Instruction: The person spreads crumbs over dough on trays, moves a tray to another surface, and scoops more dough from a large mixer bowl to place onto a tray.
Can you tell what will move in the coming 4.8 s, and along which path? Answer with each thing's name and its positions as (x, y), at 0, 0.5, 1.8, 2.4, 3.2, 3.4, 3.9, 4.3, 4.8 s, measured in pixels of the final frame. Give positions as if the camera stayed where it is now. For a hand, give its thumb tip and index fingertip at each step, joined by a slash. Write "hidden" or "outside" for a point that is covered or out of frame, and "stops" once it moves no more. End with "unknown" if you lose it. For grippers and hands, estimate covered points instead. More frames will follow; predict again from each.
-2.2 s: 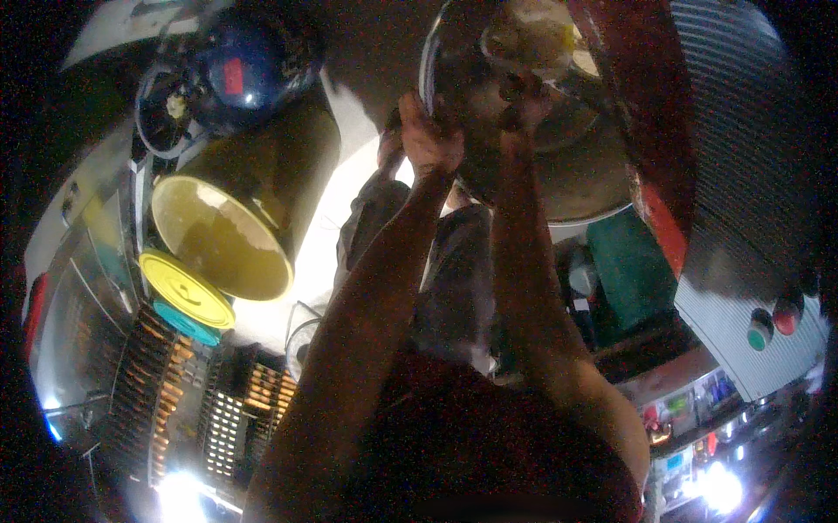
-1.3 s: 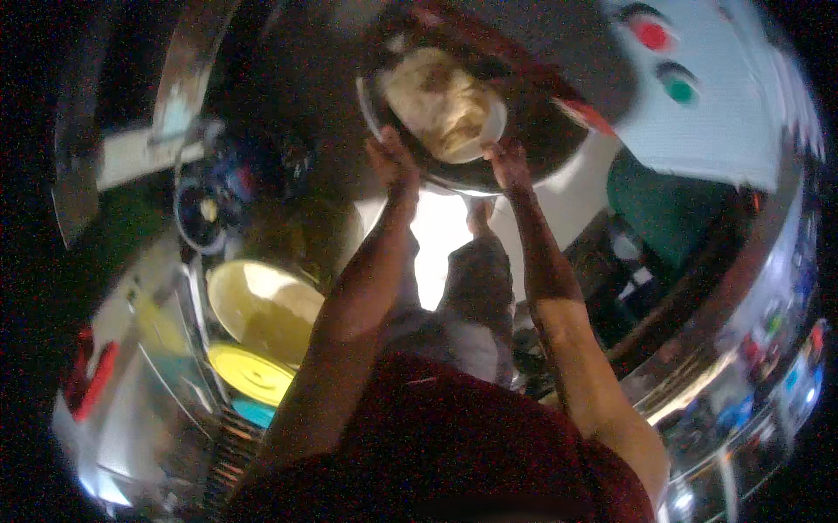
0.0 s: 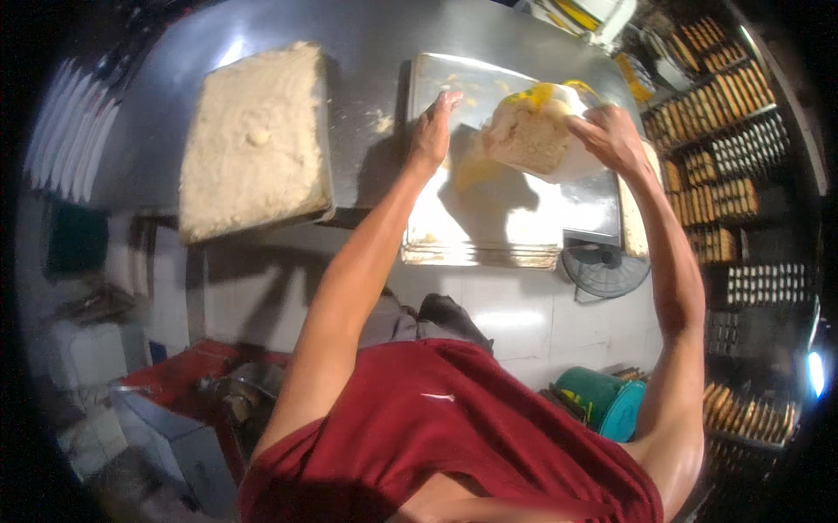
white plastic pitcher: (547, 133) (563, 102) (618, 152) (614, 159) stops
crumbly dough mixture: (528, 136) (531, 107) (548, 127) (557, 114) (542, 116) (541, 120) (546, 123) (540, 127) (532, 136)
left hand: (441, 99)/(452, 97) (495, 82)/(487, 80) (521, 124)/(523, 109) (533, 105)/(524, 103) (525, 122)/(521, 116) (518, 112)/(514, 108) (551, 144)/(541, 133) (541, 148)/(538, 141) (542, 148)/(535, 146)
right hand: (569, 122)/(590, 142) (568, 80)/(588, 83) (638, 168)/(643, 169) (540, 137)/(542, 123) (538, 125)/(537, 130) (538, 143)/(539, 149) (562, 141)/(551, 138) (557, 153)/(545, 141) (544, 155)/(539, 159)

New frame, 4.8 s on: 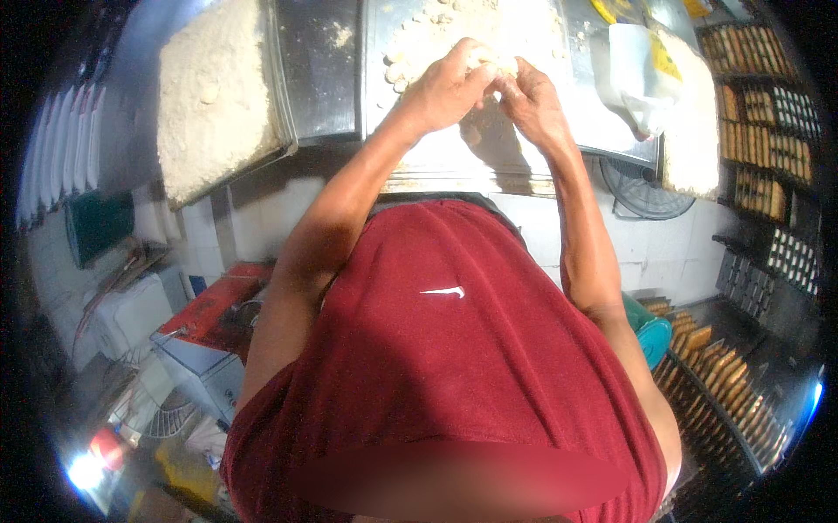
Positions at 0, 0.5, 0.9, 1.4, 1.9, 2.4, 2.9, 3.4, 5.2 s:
crumbly dough mixture: (471, 47) (483, 49) (485, 49) (483, 52) (482, 48) (474, 36) (464, 37) (457, 25) outside
left hand: (484, 64)/(485, 59) (481, 69)/(484, 50) (488, 101)/(500, 88) (489, 104)/(492, 88) (513, 89)/(513, 81) (485, 69)/(480, 59) (481, 113)/(476, 105) (399, 19)/(383, 2) outside
right hand: (492, 74)/(492, 78) (495, 96)/(503, 86) (537, 107)/(546, 84) (525, 97)/(527, 81) (531, 78)/(527, 71) (521, 96)/(519, 81) (508, 115)/(493, 102) (449, 26)/outside outside

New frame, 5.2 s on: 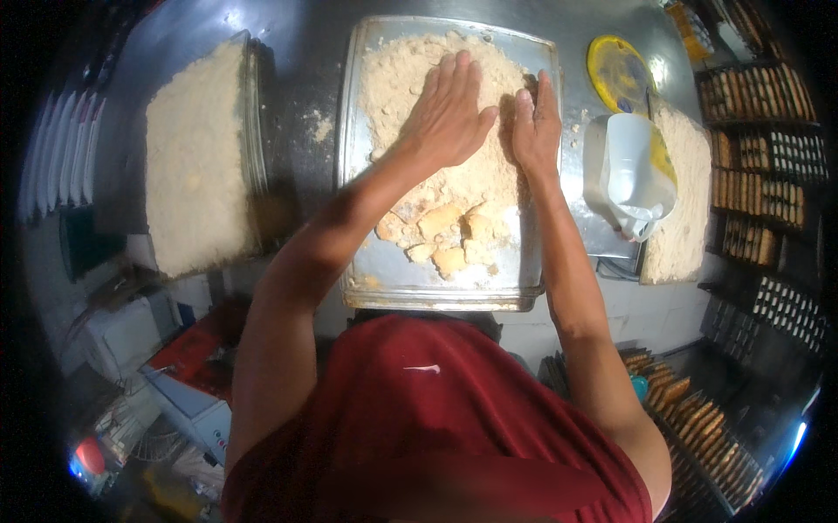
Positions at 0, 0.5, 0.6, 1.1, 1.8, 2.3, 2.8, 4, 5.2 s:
crumbly dough mixture: (445, 141) (456, 146) (458, 150) (451, 181) (419, 248) (424, 262) (432, 263) (460, 254) (494, 215)
left hand: (491, 106)/(470, 62) (520, 117)/(514, 75) (526, 115)/(521, 75) (461, 202)/(456, 162) (379, 263)/(357, 213) (410, 319)/(364, 263) (425, 313)/(403, 271) (469, 304)/(475, 263) (517, 240)/(520, 197)
right hand: (521, 92)/(545, 74) (548, 91)/(557, 74) (548, 93)/(554, 74) (473, 158)/(496, 108) (405, 284)/(391, 225) (408, 314)/(380, 272) (445, 294)/(432, 259) (480, 309)/(514, 283) (535, 287)/(580, 251)

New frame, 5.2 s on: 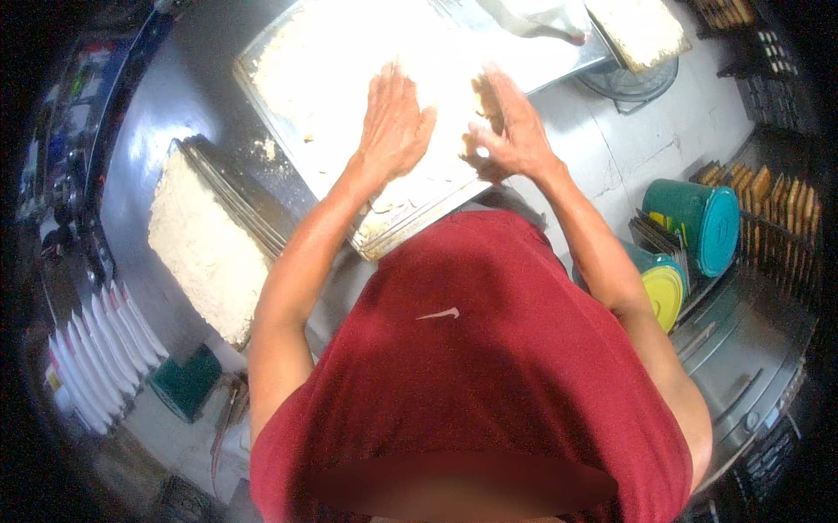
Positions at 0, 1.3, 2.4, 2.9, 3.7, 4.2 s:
crumbly dough mixture: (382, 98) (396, 115) (363, 140) (351, 158) (336, 159) (331, 144)
left hand: (430, 102)/(405, 71) (484, 143)/(469, 105) (415, 171)/(374, 143) (345, 177)/(303, 167) (259, 173)/(252, 148) (251, 143)/(246, 126)
right hand: (474, 125)/(484, 62) (499, 101)/(476, 64) (443, 184)/(442, 119) (367, 188)/(359, 123) (309, 195)/(288, 154) (289, 169)/(271, 130)

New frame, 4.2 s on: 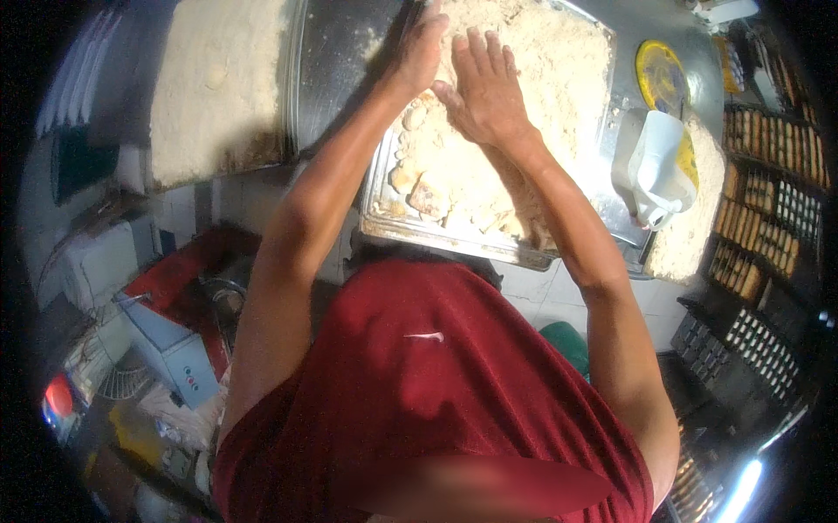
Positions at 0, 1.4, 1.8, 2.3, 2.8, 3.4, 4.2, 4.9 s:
crumbly dough mixture: (492, 118) (520, 97) (527, 108) (539, 116) (533, 152) (519, 190) (524, 216) (525, 217)
left hand: (436, 27)/(437, 5) (545, 46)/(528, 7) (552, 54)/(540, 14) (572, 95)/(554, 51) (555, 134)/(544, 94) (513, 192)/(502, 147) (449, 216)/(436, 170) (460, 236)/(427, 198)
right hand: (435, 88)/(462, 42) (546, 12)/outside (569, 56)/(595, 32) (605, 86)/(626, 69) (578, 142)/(606, 110) (534, 199)/(550, 165) (473, 197)/(482, 158) (517, 220)/(530, 172)

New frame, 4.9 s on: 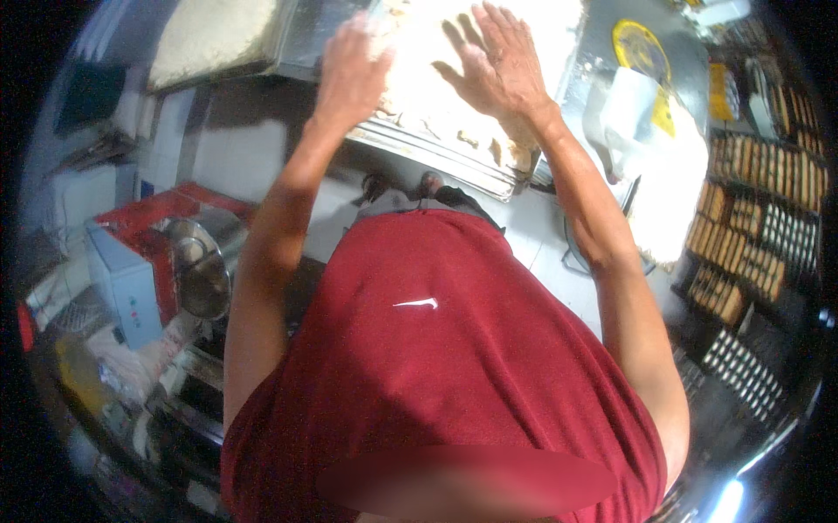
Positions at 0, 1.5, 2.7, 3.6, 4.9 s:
metal baking tray: (469, 68) (528, 60) (281, 323) (505, 439) (568, 429)
crumbly dough mixture: (469, 65) (474, 114) (299, 423) (532, 469) (573, 437)
left hand: (393, 54)/(368, 24) (371, 104)/(370, 125) (359, 429)/(356, 418) (563, 438)/(563, 434) (592, 413)/(592, 411)
right hand: (458, 64)/(472, 23) (585, 174)/(577, 167) (294, 331)/(295, 305) (493, 449)/(491, 436) (556, 420)/(549, 413)

